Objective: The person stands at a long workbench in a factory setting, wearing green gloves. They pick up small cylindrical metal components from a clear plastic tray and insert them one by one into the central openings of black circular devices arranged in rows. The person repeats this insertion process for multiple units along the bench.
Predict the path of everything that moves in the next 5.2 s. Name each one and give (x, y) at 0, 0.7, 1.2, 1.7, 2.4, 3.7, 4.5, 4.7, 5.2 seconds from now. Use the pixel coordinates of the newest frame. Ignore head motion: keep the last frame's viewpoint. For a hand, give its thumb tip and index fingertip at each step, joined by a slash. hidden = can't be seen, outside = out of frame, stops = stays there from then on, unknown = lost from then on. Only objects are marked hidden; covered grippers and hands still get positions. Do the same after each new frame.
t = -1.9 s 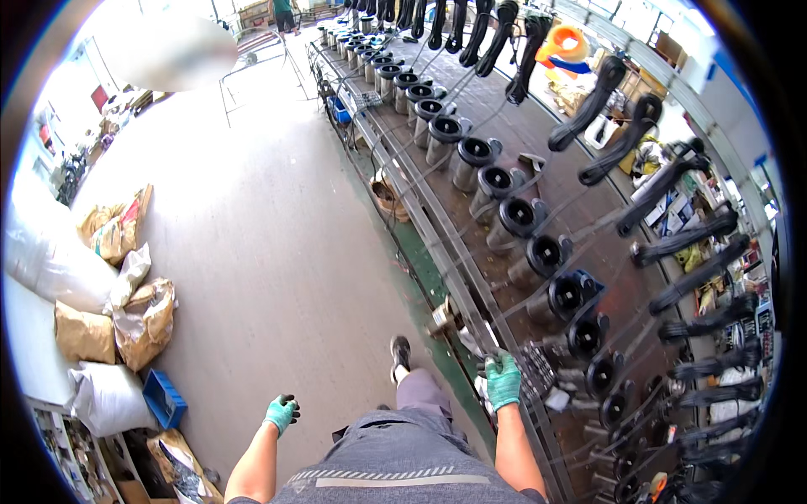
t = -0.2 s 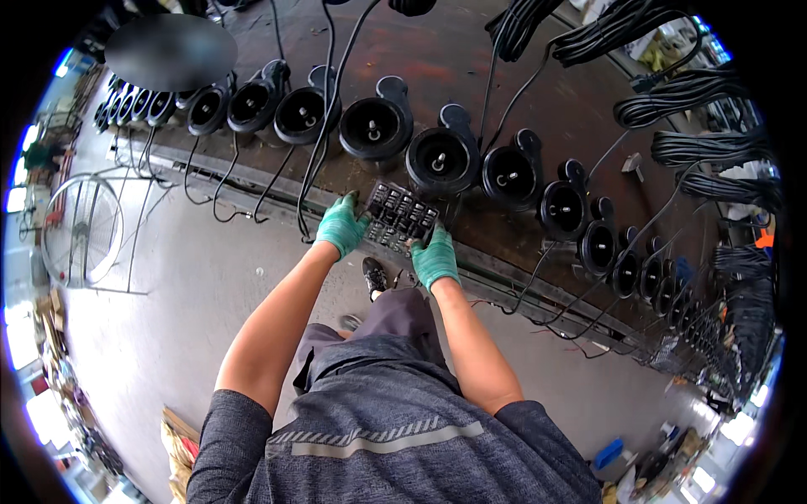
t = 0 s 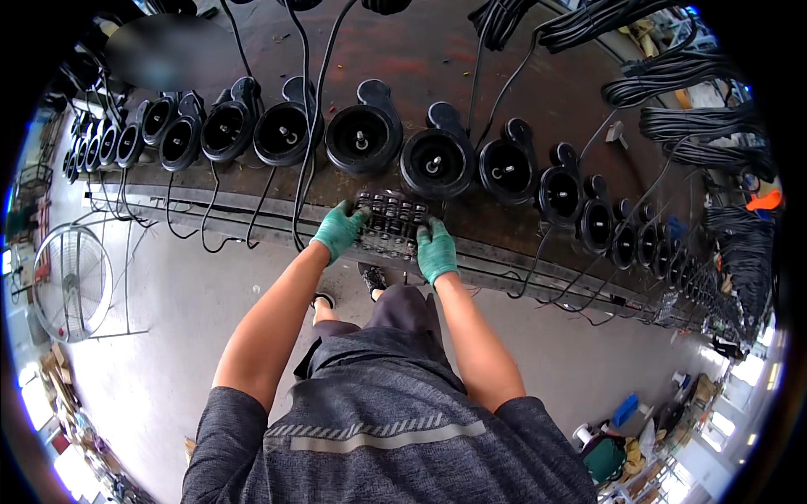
clear plastic parts tray: (390, 226) (222, 293) (124, 293) (70, 252) (61, 216) (94, 151) (86, 178) (76, 195) (76, 196)
small metal spring seal: hidden (200, 265) (112, 267) (67, 228) (81, 119) hidden hidden hidden hidden
small metal spring seal: hidden (192, 274) (112, 275) (67, 236) (61, 203) (59, 148) (57, 166) (68, 156) (78, 160)
small metal spring seal: hidden (183, 283) (110, 284) (65, 245) (60, 209) (59, 152) (58, 175) (57, 189) (57, 189)
small metal spring seal: hidden (218, 308) (125, 294) (73, 244) (61, 217) (57, 162) (58, 189) (57, 202) (58, 201)
small metal spring seal: hidden (210, 316) (123, 303) (71, 253) (60, 222) (58, 166) (58, 192) (57, 206) (58, 205)
small metal spring seal: hidden (201, 322) (121, 311) (70, 261) (58, 227) (58, 170) (58, 196) (56, 209) (57, 208)
small metal spring seal: hidden (175, 290) (107, 292) (63, 253) (58, 214) (59, 156) (58, 179) (56, 192) (56, 193)
small metal spring seal: hidden (165, 296) (104, 299) (60, 260) (56, 219) (58, 160) (57, 182) (55, 196) (55, 196)
small metal spring seal: hidden (192, 330) (118, 318) (68, 269) (57, 231) (58, 174) (57, 199) (55, 211) (56, 212)
small metal spring seal: hidden (184, 336) (115, 325) (66, 277) (55, 236) (57, 179) (56, 202) (54, 215) (55, 215)
left hand: (362, 212)/(354, 204) (151, 311)/(193, 263) (92, 309)/(115, 266) (52, 264)/(70, 231) (50, 221)/(64, 204) (53, 160)/(64, 146) (52, 181)/(63, 170) (49, 194)/(63, 181) (49, 195)/(63, 182)
right hand: (416, 228)/(423, 218) (216, 280)/(219, 249) (112, 272)/(109, 254) (67, 231)/(67, 220) (79, 120)/(83, 121) (90, 118)/(95, 112) (55, 169)/(60, 157) (65, 159)/(71, 153) (76, 157)/(81, 153)

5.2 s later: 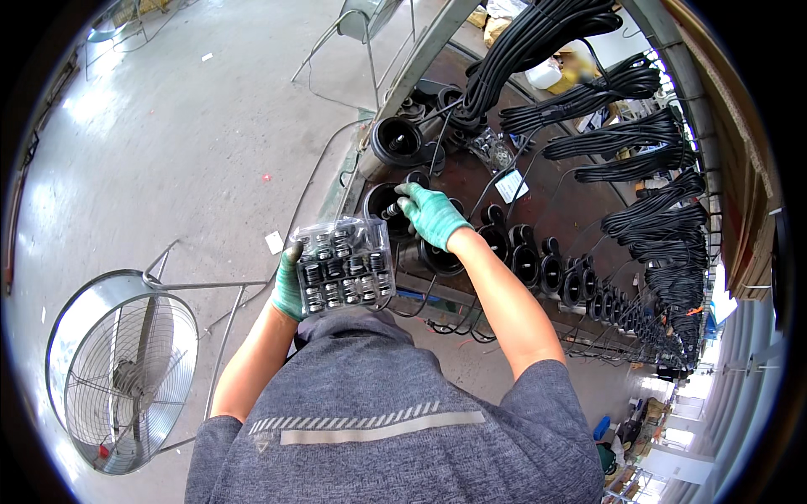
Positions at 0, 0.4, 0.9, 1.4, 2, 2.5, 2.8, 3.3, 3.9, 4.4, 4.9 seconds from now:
clear plastic parts tray: (343, 266) (366, 256) (380, 272) (405, 293) (404, 288) (414, 269) (410, 269) (423, 276) (424, 276) (429, 274) (462, 265)
small metal spring seal: (342, 242) (367, 234) (388, 248) (459, 232) (441, 240) hidden hidden hidden hidden hidden hidden
small metal spring seal: (383, 283) (405, 281) (424, 293) (439, 313) (440, 303) (451, 285) (447, 280) (459, 293) (497, 254) (478, 244) hidden
small metal spring seal: (367, 287) (387, 282) (407, 293) (424, 315) (425, 308) (435, 288) (432, 285) (443, 295) (443, 292) (449, 293) (480, 283)
small metal spring seal: (349, 291) (369, 284) (389, 294) (409, 316) (409, 312) (419, 292) (416, 289) (428, 298) (428, 295) (434, 296) (466, 284)
small metal spring seal: (323, 246) (347, 234) (369, 247) (389, 272) (383, 271) (391, 251) (386, 253) (404, 258) (404, 258) (410, 256) (448, 245)
small metal spring seal: (306, 249) (329, 235) (352, 249) (373, 272) (367, 275) (376, 256) (370, 258) (388, 260) (390, 261) (396, 259) (434, 245)
small metal spring seal: (332, 295) (349, 285) (372, 296) (393, 318) (393, 317) (403, 296) (400, 295) (412, 301) (412, 300) (418, 300) (451, 287)
small metal spring seal: (314, 299) (331, 287) (354, 298) (375, 320) (377, 321) (386, 301) (383, 302) (395, 305) (397, 304) (402, 304) (435, 288)
left hand: (294, 239)/(347, 231) (317, 223)/(364, 222) (342, 233)/(389, 236) (369, 261)/(405, 262) (356, 265)/(396, 256) (367, 242)/(407, 237) (357, 245)/(404, 234) (377, 247)/(420, 241) (378, 249)/(420, 241) (386, 247)/(426, 241) (432, 239)/(462, 238)
right hand: (401, 205)/(398, 199) (397, 213)/(394, 208) (397, 262)/(397, 224) (455, 250)/(456, 232) (438, 240)/(434, 234) (431, 250)/(430, 246) (450, 242)/(450, 228) (463, 304)/(459, 276) (493, 260)/(492, 254) (484, 241)/(479, 241) (483, 245)/(477, 244)

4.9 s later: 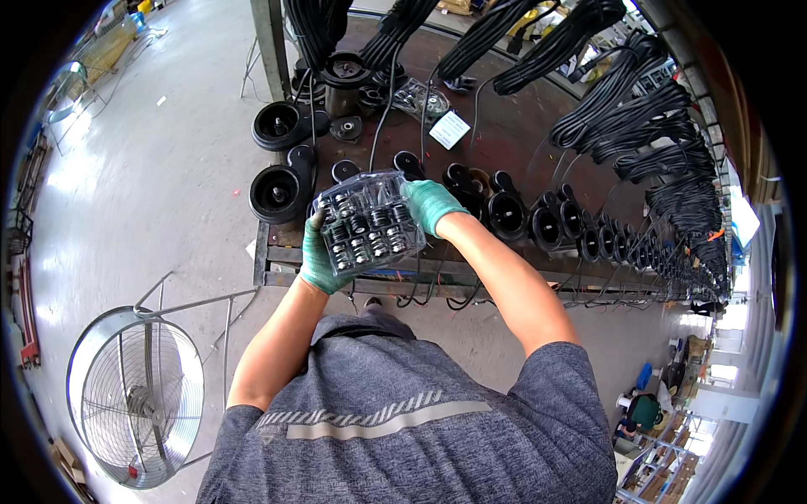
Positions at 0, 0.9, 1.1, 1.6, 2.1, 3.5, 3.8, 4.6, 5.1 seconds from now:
clear plastic parts tray: (368, 224) (376, 231) (396, 236) (410, 240) (408, 235) (412, 218) (402, 223) (468, 253) (463, 245)
small metal spring seal: (396, 239) (409, 246) (424, 250) (438, 257) (436, 256) hidden hidden hidden hidden
small metal spring seal: (378, 244) (392, 251) (408, 254) (421, 260) (417, 258) (423, 239) (412, 242) (490, 278) (513, 235)
small metal spring seal: (344, 207) (357, 214) (378, 217) (395, 220) (391, 216) (388, 202) (374, 210) (454, 248) (443, 237)
small metal spring seal: (328, 212) (341, 220) (362, 221) (379, 224) (375, 219) (373, 208) (361, 217) (443, 255) (431, 244)
small metal spring seal: (361, 251) (375, 257) (391, 260) (404, 264) (400, 262) (406, 245) (396, 250) (470, 284) (463, 274)
small metal spring seal: (342, 256) (359, 265) (375, 267) (388, 269) (382, 266) (389, 250) (380, 258) (458, 292) (450, 281)
left hand: (318, 205)/(365, 196) (335, 214)/(383, 202) (357, 215)/(400, 207) (377, 221)/(411, 217) (373, 220)/(409, 215) (370, 204)/(407, 197) (358, 218)/(392, 203) (442, 254)/(464, 240) (433, 243)/(455, 229)
right hand: (413, 198)/(408, 198) (419, 259)/(410, 227) (432, 264)/(424, 232) (444, 270)/(439, 245) (443, 267)/(439, 247) (462, 218)/(460, 212) (465, 211)/(463, 203) (496, 289)/(484, 265) (515, 245)/(510, 228)

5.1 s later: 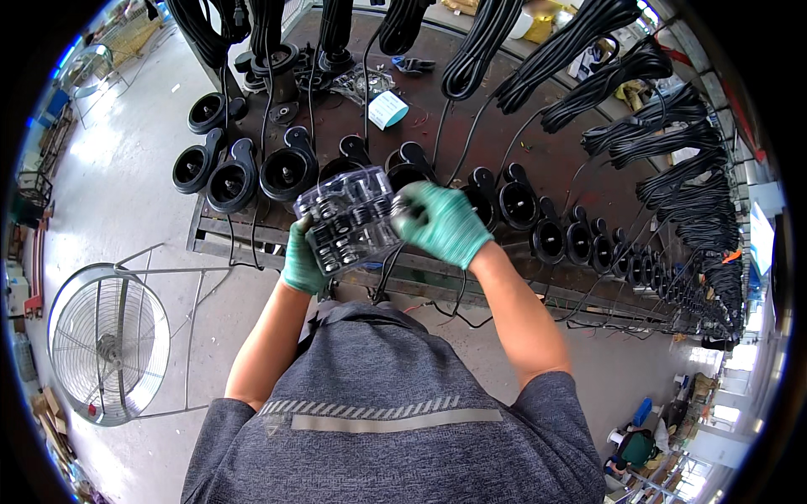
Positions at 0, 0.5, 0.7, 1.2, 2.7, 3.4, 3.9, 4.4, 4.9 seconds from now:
clear plastic parts tray: (349, 220) (344, 227) (350, 230) (377, 229) (428, 257) (452, 246) (459, 264) (484, 276) (499, 278)
small metal spring seal: (401, 209) (411, 194) hidden hidden hidden hidden hidden hidden hidden
small metal spring seal: (324, 209) (317, 215) (325, 216) (359, 210) (469, 208) hidden hidden hidden hidden
small metal spring seal: (309, 215) (303, 220) (310, 220) (343, 212) (395, 241) (419, 226) (441, 234) (470, 242) (484, 243)
small metal spring seal: (347, 252) (335, 258) (340, 260) (363, 256) (415, 282) (436, 270) (451, 279) (478, 285) (490, 286)
small metal spring seal: (329, 258) (318, 264) (322, 265) (344, 257) (398, 284) (418, 270) (433, 278) (463, 284) (476, 285)
left hand: (305, 213)/(345, 203) (296, 215)/(335, 208) (303, 216)/(342, 211) (338, 205)/(376, 209) (393, 236)/(420, 238) (416, 218)/(445, 227) (430, 258)/(455, 240) (466, 266)/(483, 249) (479, 263)/(495, 252)
right hand: (401, 220)/(400, 202) (415, 185)/(413, 194) (414, 188)/(416, 180) (415, 194)/(417, 188) (471, 203)/(469, 210) (466, 214)/(468, 208) (453, 244)/(450, 215) (474, 253)/(476, 228) (489, 255)/(489, 234)

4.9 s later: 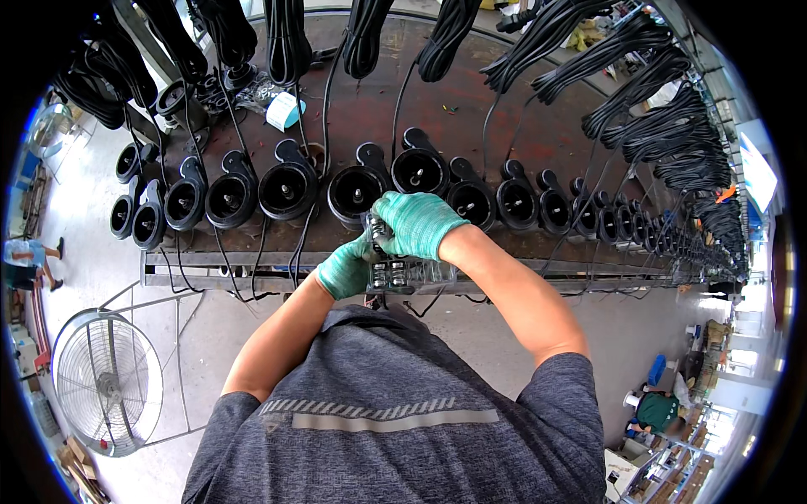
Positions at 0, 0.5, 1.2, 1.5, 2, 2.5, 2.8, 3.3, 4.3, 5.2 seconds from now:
clear plastic parts tray: (406, 262) (406, 246) (393, 234) (391, 226) (397, 224) (407, 230) (412, 229) (404, 227) (429, 221) (509, 237)
small metal spring seal: (378, 227) (414, 183) (423, 177) hidden hidden hidden hidden hidden hidden hidden
small metal spring seal: (397, 273) (393, 270) (380, 261) (381, 255) (400, 257) (406, 264) (409, 267) (477, 210) hidden hidden
small metal spring seal: (380, 275) (374, 271) (363, 265) (363, 260) (382, 262) (389, 268) (391, 269) hidden hidden (503, 278)
left hand: (375, 251)/(400, 233) (368, 252)/(394, 221) (353, 240)/(385, 224) (350, 237)/(379, 215) (366, 210)/(399, 213) (375, 217)/(407, 219) (381, 217)/(411, 219) (364, 210)/(398, 213) (398, 211)/(425, 206) (482, 231)/(495, 227)
right hand: (386, 239)/(385, 215) (412, 188)/(419, 182) (423, 178)/(426, 168) (427, 178)/(423, 174) (413, 271)/(404, 242) (419, 273)/(409, 249) (416, 278)/(411, 249) (474, 208)/(474, 217) (468, 212)/(465, 213) (509, 288)/(499, 263)

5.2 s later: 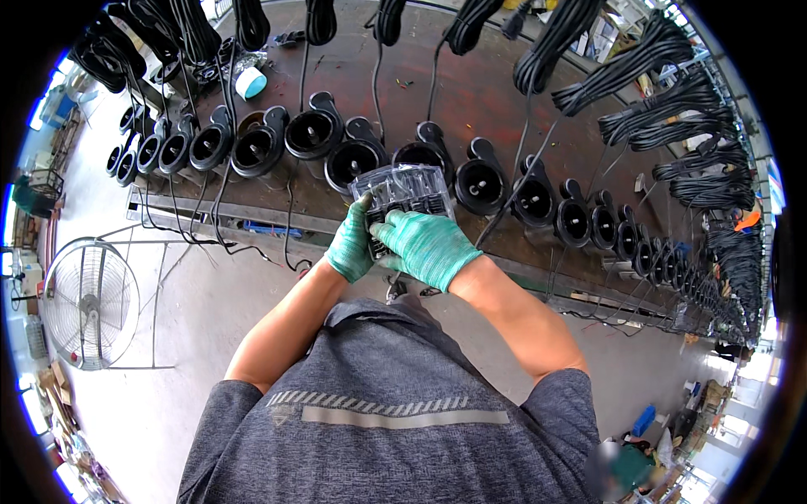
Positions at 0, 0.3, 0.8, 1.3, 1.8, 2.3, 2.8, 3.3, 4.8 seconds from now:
clear plastic parts tray: (402, 204) (427, 219) (411, 224) (336, 245) (326, 231) (313, 217) hidden hidden hidden
small metal spring seal: (378, 247) (402, 265) (425, 236) (428, 166) hidden hidden hidden hidden hidden
left hand: (367, 193)/(396, 195) (390, 206)/(421, 216) (382, 207)/(411, 206) (299, 235)/(330, 231) (308, 222)/(294, 211) (421, 201)/(425, 146) (400, 184)/(402, 139) (542, 298)/(549, 289) (639, 342)/(635, 333)
right hand: (385, 261)/(377, 229) (410, 273)/(404, 250) (419, 245)/(425, 224) (425, 163)/(427, 175) (424, 176)/(431, 171) (401, 174)/(404, 161) (483, 246)/(494, 226) (568, 362)/(569, 359) (663, 305)/(663, 314)

